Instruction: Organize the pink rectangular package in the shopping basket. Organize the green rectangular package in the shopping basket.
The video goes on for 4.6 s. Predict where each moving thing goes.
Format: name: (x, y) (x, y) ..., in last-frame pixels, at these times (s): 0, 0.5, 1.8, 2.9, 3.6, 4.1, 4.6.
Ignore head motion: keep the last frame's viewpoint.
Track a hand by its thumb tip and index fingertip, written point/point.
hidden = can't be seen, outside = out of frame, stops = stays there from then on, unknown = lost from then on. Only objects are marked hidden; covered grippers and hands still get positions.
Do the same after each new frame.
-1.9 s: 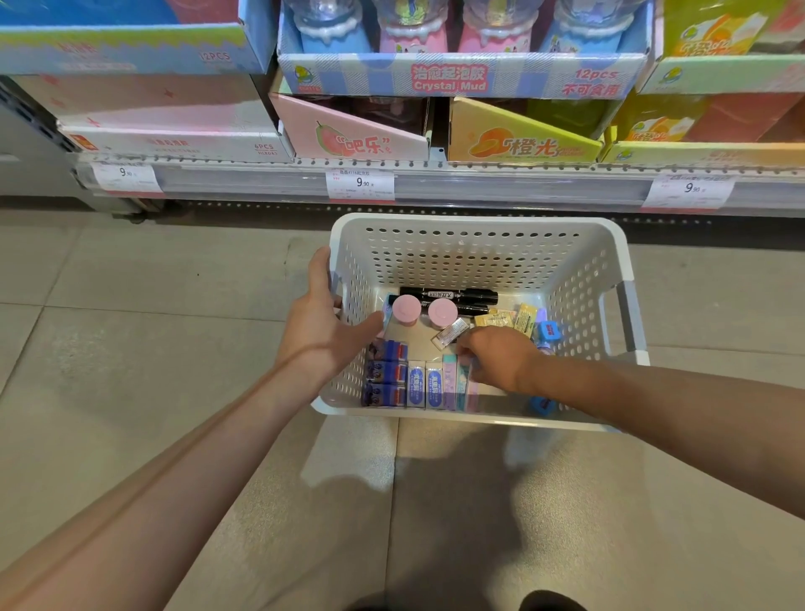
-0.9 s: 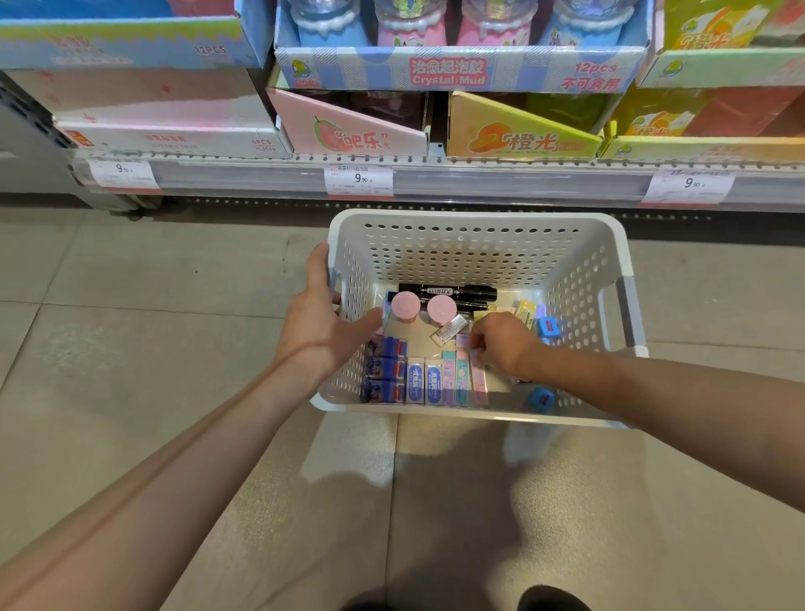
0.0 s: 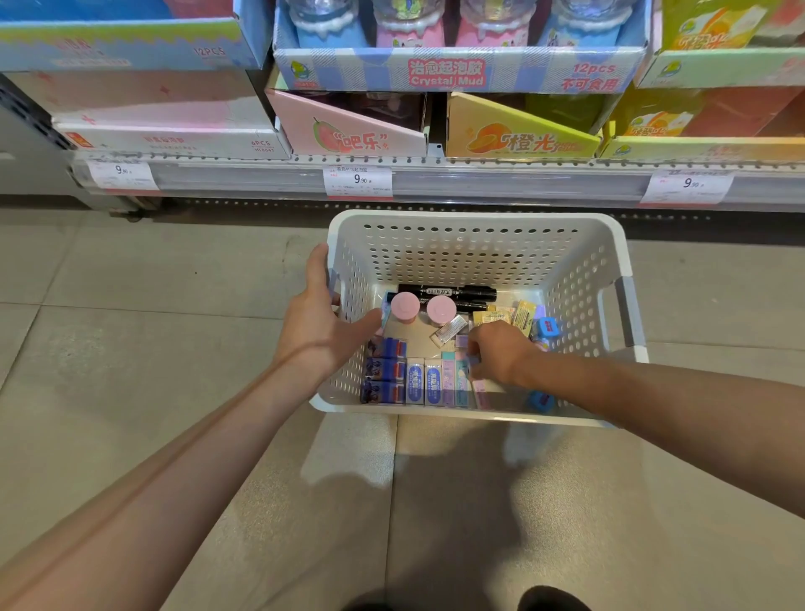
pink rectangular package: (462, 348) (462, 348) (450, 330) (468, 364) (452, 374) stops
right hand: (469, 371)/(473, 355) (468, 348)/(476, 345) (455, 345)/(449, 331) (469, 334)/(468, 331) (454, 360)/(454, 354) (461, 356)/(447, 347) (488, 321)/(491, 327)

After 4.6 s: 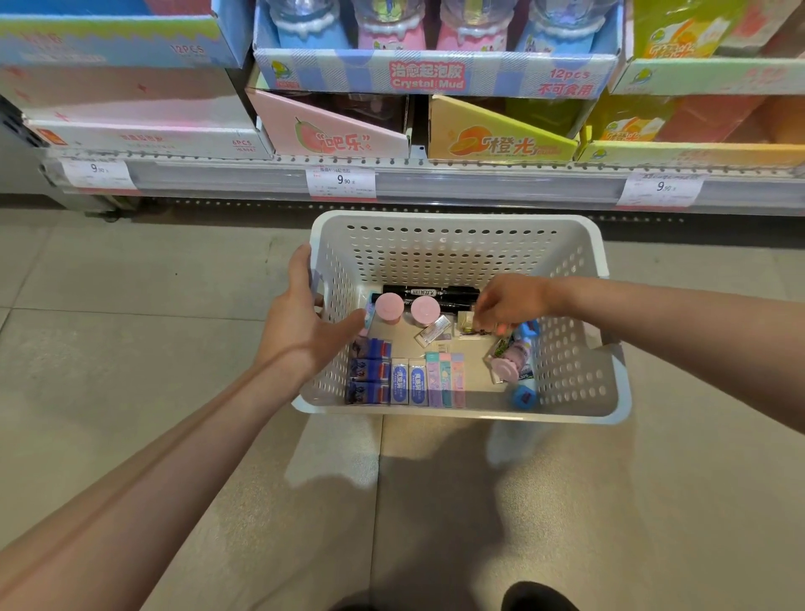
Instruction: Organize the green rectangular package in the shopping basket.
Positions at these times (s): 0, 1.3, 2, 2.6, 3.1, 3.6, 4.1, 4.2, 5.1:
yellow wrapped eraser: hidden (496, 338) (484, 351) stops
right hand: (472, 321)/(474, 327) (510, 319)/(506, 317) (511, 308)/(508, 301) (513, 336)/(508, 314) (509, 340)/(508, 318) (470, 332)/(462, 327) (462, 336)/(445, 333) (455, 338)/(445, 339) (454, 338)/(445, 320)

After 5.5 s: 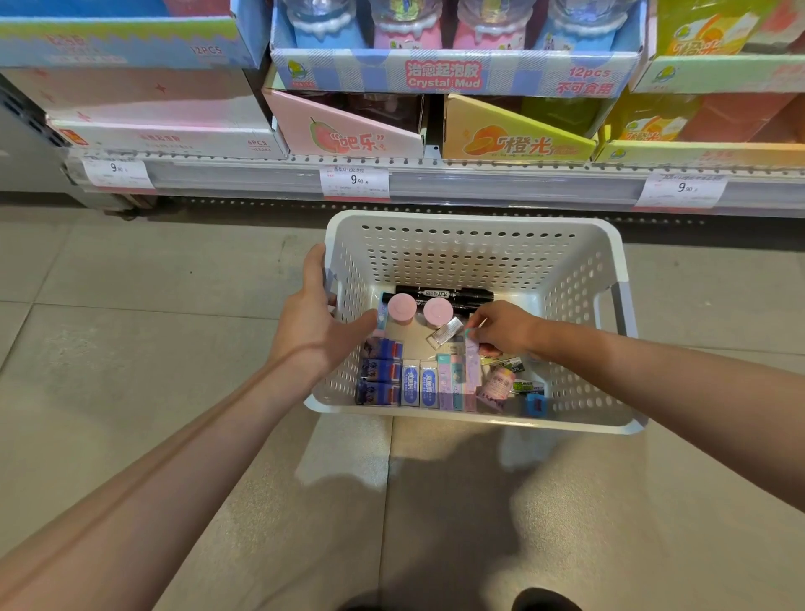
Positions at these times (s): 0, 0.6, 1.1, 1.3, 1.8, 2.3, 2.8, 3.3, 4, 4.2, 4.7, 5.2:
pink rectangular package: (473, 357) (458, 371) (458, 376) stops
pink rectangular package: (381, 315) (381, 315) (381, 315) (381, 315) (381, 315) hidden hidden hidden (385, 286) (405, 284) (444, 316) (466, 345)
right hand: (471, 334)/(467, 333) (462, 346)/(459, 343) (458, 354)/(454, 348) (458, 355)/(452, 349) (389, 322)/(381, 300) (401, 341)/(394, 338) (402, 354)/(396, 348) (390, 327)/(384, 327) (388, 286)/(385, 269) (405, 286)/(404, 270) (439, 305)/(434, 284) (462, 316)/(462, 316)

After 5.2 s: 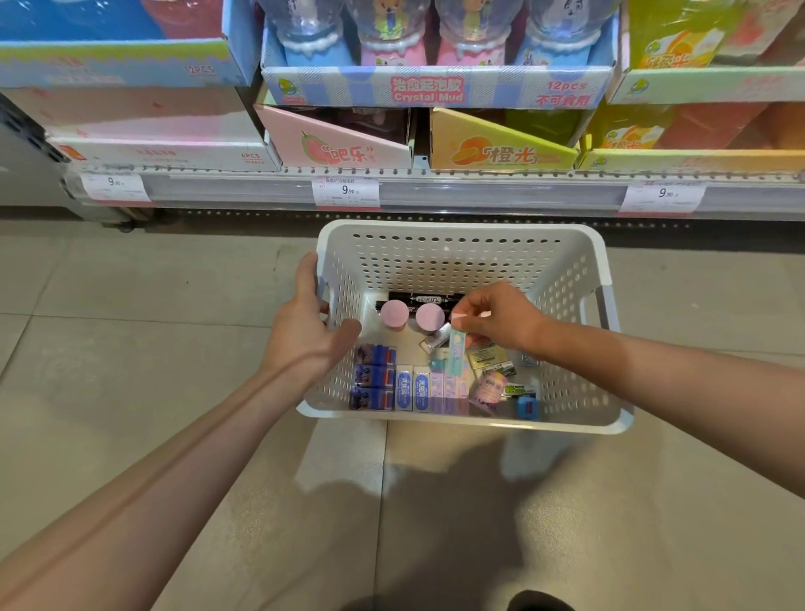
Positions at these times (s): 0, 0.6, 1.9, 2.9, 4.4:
pink rectangular package: (457, 349) (466, 373) (462, 390) stops
small bottle with pink-purple cap: (488, 391) (488, 391) (483, 392) (438, 341) (371, 289)
right hand: (453, 321)/(453, 321) (461, 349)/(459, 343) (473, 402)/(470, 365) (438, 325)/(417, 329) (365, 307)/(368, 282)

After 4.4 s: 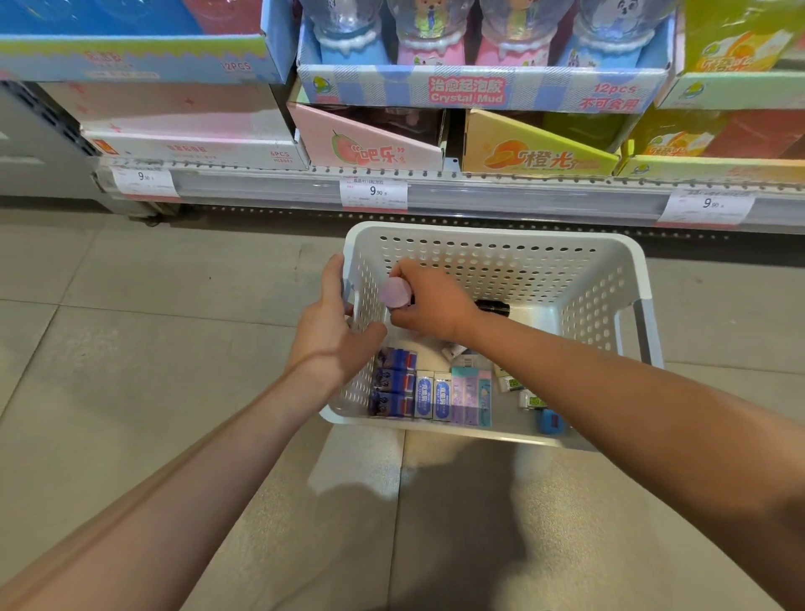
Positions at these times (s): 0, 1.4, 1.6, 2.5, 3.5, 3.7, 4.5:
small bottle with pink-purple cap: (396, 294) (400, 317) stops
right hand: (388, 310)/(393, 286) (405, 325)/(405, 307) (405, 327)/(406, 308) (402, 335)/(409, 295) (517, 366)/(504, 360) (516, 386)/(511, 365) (509, 392)/(501, 371)

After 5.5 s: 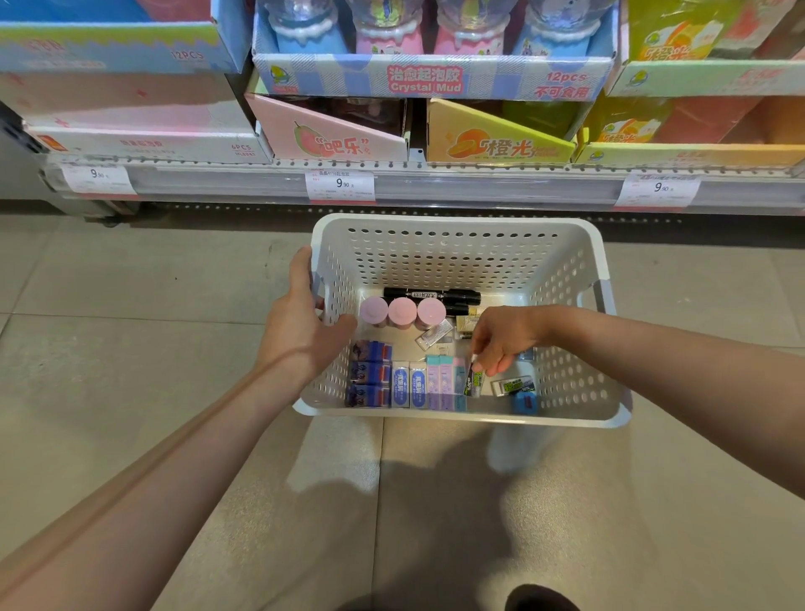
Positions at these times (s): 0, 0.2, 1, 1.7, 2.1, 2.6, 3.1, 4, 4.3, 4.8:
green and black rectangular package: (511, 385) (511, 385) (511, 385) (507, 385) (464, 362) (491, 371) (489, 390) stops
right hand: (474, 368)/(473, 361) (485, 374)/(479, 362) (484, 370)/(470, 363) (491, 388)/(489, 371) (456, 375)/(457, 360) (493, 355)/(482, 351) (498, 374)/(485, 367) (436, 341)/(411, 332) (437, 339)/(415, 334) (431, 341)/(418, 329)

